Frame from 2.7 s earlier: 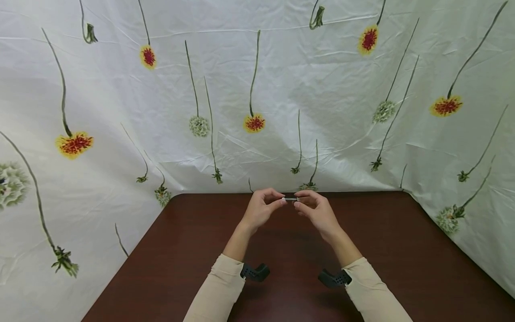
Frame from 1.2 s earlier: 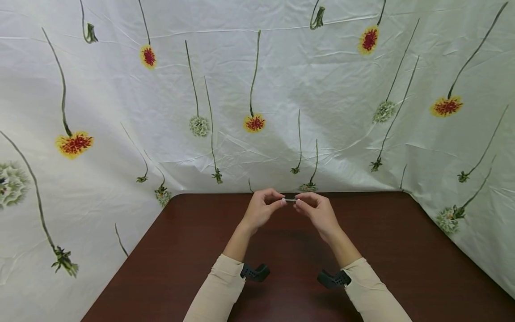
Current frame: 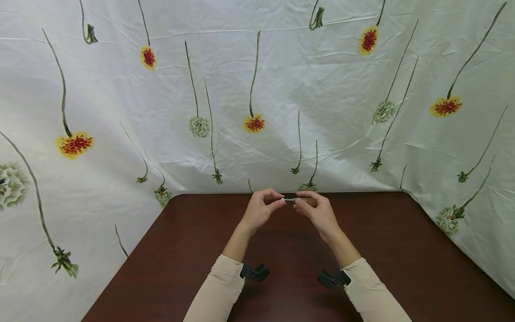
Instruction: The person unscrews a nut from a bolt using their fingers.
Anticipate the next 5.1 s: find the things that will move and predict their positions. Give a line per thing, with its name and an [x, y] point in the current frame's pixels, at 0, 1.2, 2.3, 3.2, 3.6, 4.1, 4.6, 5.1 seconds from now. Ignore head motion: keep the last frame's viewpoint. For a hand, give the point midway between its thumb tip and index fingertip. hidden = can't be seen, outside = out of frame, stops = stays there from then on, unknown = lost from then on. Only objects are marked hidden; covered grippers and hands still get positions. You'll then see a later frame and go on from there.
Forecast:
silver metal bolt: [290, 199] [290, 200] [289, 199] [285, 197] [286, 203] [285, 218] [285, 227] [283, 233]
left hand: [275, 200] [275, 201] [275, 200] [270, 198] [270, 204] [271, 217] [271, 226] [268, 232]
right hand: [286, 198] [286, 197] [286, 196] [290, 201] [290, 208] [298, 223] [299, 230] [302, 232]

